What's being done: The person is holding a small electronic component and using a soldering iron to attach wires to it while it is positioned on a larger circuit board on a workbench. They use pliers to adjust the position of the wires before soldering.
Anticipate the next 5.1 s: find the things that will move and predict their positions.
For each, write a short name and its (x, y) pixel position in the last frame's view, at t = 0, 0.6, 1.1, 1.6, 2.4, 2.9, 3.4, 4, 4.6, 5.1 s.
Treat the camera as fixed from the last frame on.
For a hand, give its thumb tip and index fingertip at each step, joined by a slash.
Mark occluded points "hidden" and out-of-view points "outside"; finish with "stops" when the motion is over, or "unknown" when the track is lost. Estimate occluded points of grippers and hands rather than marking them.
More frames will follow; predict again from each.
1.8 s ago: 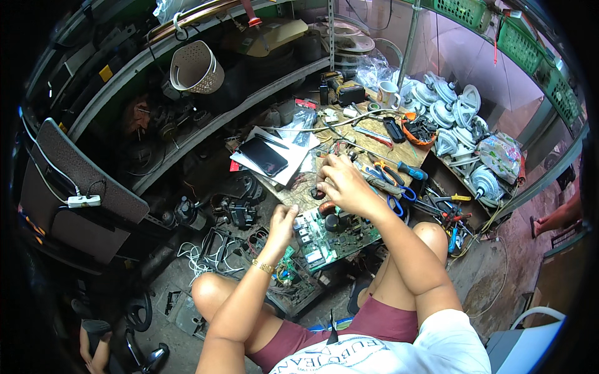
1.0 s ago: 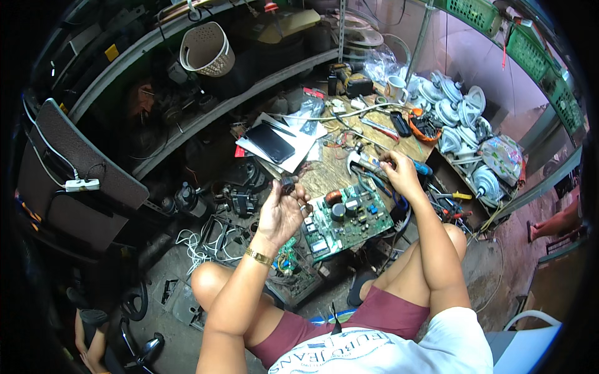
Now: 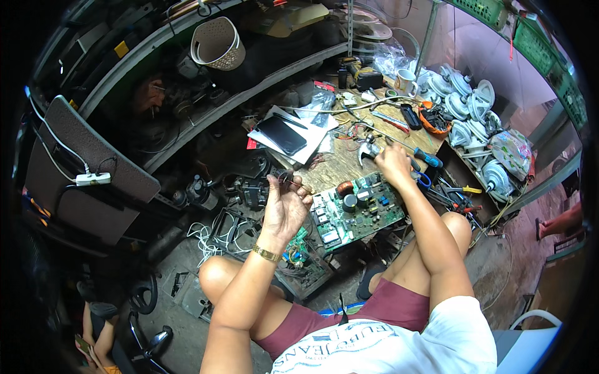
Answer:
small black ring coil with copper wire: (285, 179) (292, 173) (296, 170) (296, 173) (298, 172) (303, 185) (315, 181) (317, 187) (309, 173) (303, 175)
teal-handled pliers: (377, 159) (322, 180) (320, 178) (325, 182) (329, 182) (364, 177) (387, 157) stops
left hand: (268, 175)/(293, 170) (281, 173)/(297, 169) (285, 174)/(302, 165) (291, 173)/(303, 166) (292, 173)/(301, 168) (308, 189)/(302, 177) (318, 191)/(313, 175) (320, 194)/(317, 179) (307, 173)/(313, 170) (292, 173)/(305, 172)
right hand: (380, 157)/(388, 154) (337, 192)/(328, 178) (336, 193)/(325, 180) (339, 190)/(332, 182) (334, 195)/(329, 177) (379, 182)/(365, 176) (331, 178)/(328, 174) (334, 176)/(334, 173) (320, 178)/(322, 172) (314, 175)/(317, 170)

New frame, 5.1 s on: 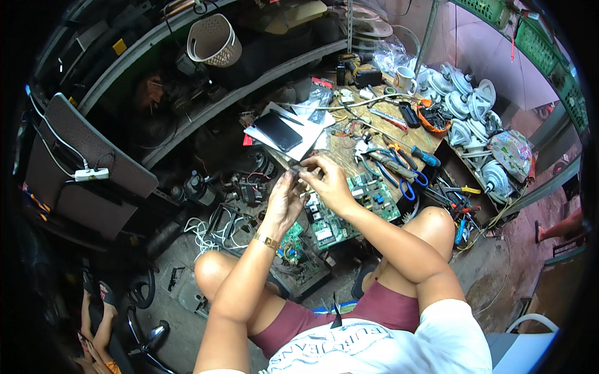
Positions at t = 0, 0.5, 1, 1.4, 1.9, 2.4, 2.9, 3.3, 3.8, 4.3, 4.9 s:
small black ring coil with copper wire: (294, 172) (301, 176) (293, 169) (285, 167) (299, 176) (307, 187) (308, 186) (289, 168) (299, 169) (296, 178) (296, 178)
left hand: (283, 170)/(296, 169) (305, 179)/(303, 170) (289, 169)/(300, 167) (292, 172)/(291, 162) (304, 185)/(298, 170) (307, 197)/(305, 181) (312, 196)/(308, 179) (295, 170)/(296, 163) (306, 175)/(303, 162) (299, 186)/(296, 171) (301, 188)/(298, 172)
right hand: (305, 172)/(308, 167) (314, 179)/(309, 184) (305, 172)/(307, 169) (314, 171)/(309, 175) (319, 179)/(318, 177) (314, 185)/(318, 180) (317, 175)/(323, 172) (308, 176)/(314, 165) (315, 169)/(311, 179) (321, 172)/(321, 168) (325, 171)/(323, 169)

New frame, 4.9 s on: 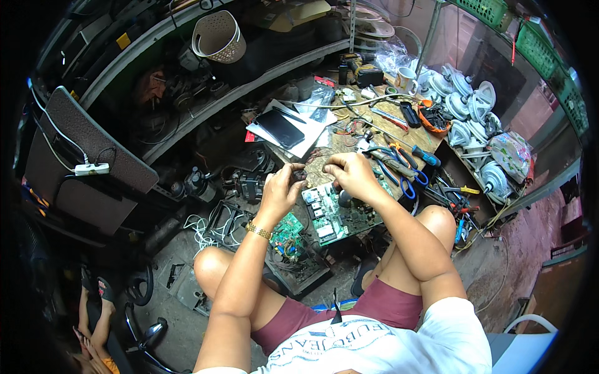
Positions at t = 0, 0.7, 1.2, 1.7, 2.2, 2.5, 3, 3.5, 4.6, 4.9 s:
small black ring coil with copper wire: (299, 175) (306, 184) (312, 185) (299, 168) (279, 168) (299, 178) (297, 174) (302, 178) (299, 168) (299, 167)
left hand: (303, 185)/(301, 169) (311, 192)/(306, 179) (315, 191)/(314, 179) (294, 167)/(296, 162) (289, 172)/(284, 162) (307, 185)/(302, 171) (307, 182)/(299, 169) (309, 184)/(302, 172) (295, 167)/(294, 164) (305, 171)/(297, 162)
right hand: (328, 169)/(326, 167) (316, 178)/(321, 174) (318, 173)/(319, 169) (310, 174)/(311, 170) (321, 156)/(321, 160) (346, 154)/(345, 143) (317, 170)/(317, 163) (313, 171)/(319, 166) (304, 177)/(306, 173) (315, 173)/(312, 179)

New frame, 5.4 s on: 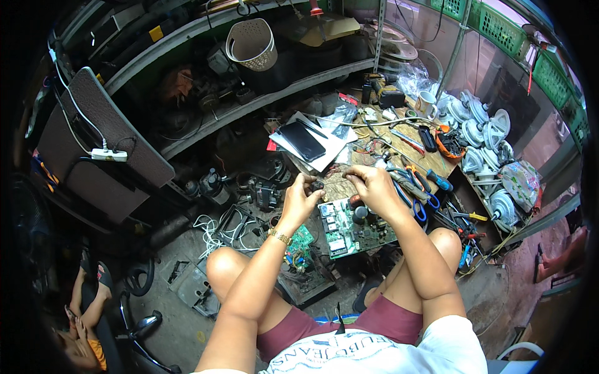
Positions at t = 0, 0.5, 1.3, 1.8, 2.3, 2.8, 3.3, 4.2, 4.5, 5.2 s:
small black ring coil with copper wire: (315, 186) (327, 199) (328, 194) (330, 197) (331, 202) (335, 211) (332, 209) (320, 192) (323, 184) (334, 185)
left hand: (324, 192)/(315, 179) (334, 206)/(330, 192) (334, 202)/(328, 188) (332, 203)/(328, 191) (335, 211)/(334, 200) (335, 211)/(336, 203) (332, 204)/(335, 200) (316, 185)/(320, 187) (313, 182)/(320, 185) (329, 180)/(330, 179)
right hand: (350, 180)/(348, 175) (347, 189)/(347, 185) (346, 192)/(349, 190) (346, 192)/(345, 194) (345, 196)/(348, 197) (347, 202)/(349, 195) (340, 206)/(342, 203) (341, 189)/(350, 169) (327, 192)/(331, 187) (337, 184)/(341, 181)

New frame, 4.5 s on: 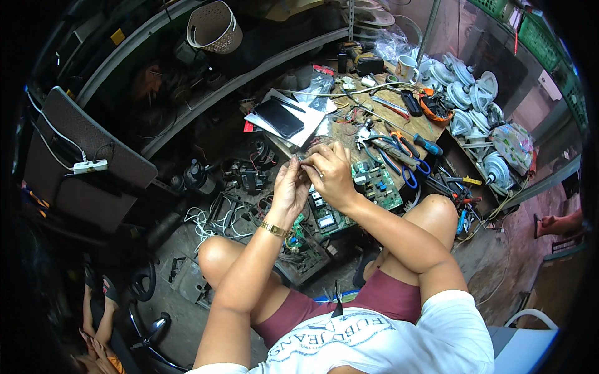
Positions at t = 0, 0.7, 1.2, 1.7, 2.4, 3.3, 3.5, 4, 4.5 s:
small black ring coil with copper wire: (300, 160) (312, 160) (295, 162) (293, 164) (301, 158) (309, 159) (315, 161) (317, 163) (305, 160)
teal-handled pliers: (382, 141) (382, 141) (382, 141) (382, 141) (379, 140) (344, 162) (342, 164) (338, 164) (354, 151)
left hand: (290, 160)/(299, 162) (307, 155)/(308, 154) (302, 168)/(295, 156) (297, 169)/(294, 154) (304, 160)/(299, 147) (314, 165)/(307, 147) (320, 168)/(314, 149) (320, 171)/(317, 152) (310, 163)/(307, 150)
right hand: (305, 168)/(308, 163) (315, 158)/(319, 154) (343, 155)/(343, 152) (376, 128)/(380, 128) (377, 140)/(383, 133) (348, 173)/(342, 168) (343, 172)/(341, 165) (334, 168)/(338, 166) (351, 159)/(356, 146)

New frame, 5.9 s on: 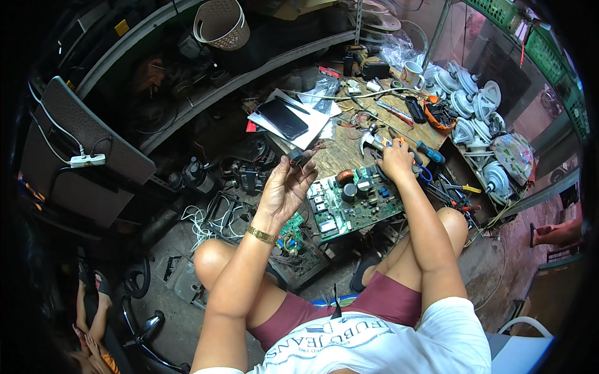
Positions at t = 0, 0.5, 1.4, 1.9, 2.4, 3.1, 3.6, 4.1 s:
teal-handled pliers: (386, 152) (384, 153) (347, 164) (328, 168) (329, 170) (351, 166) (332, 166) (329, 171)
left hand: (281, 157)/(302, 154) (286, 157)/(302, 152) (288, 156)/(305, 153) (292, 156)/(302, 154) (300, 161)/(301, 163) (298, 162)/(305, 150) (305, 166)/(295, 144) (309, 170)/(299, 151)
right hand: (380, 164)/(387, 151) (377, 167)/(386, 157) (351, 173)/(344, 161) (343, 178)/(336, 168) (345, 175)/(341, 173) (359, 174)/(353, 165) (349, 180)/(342, 166) (343, 179)/(340, 174)

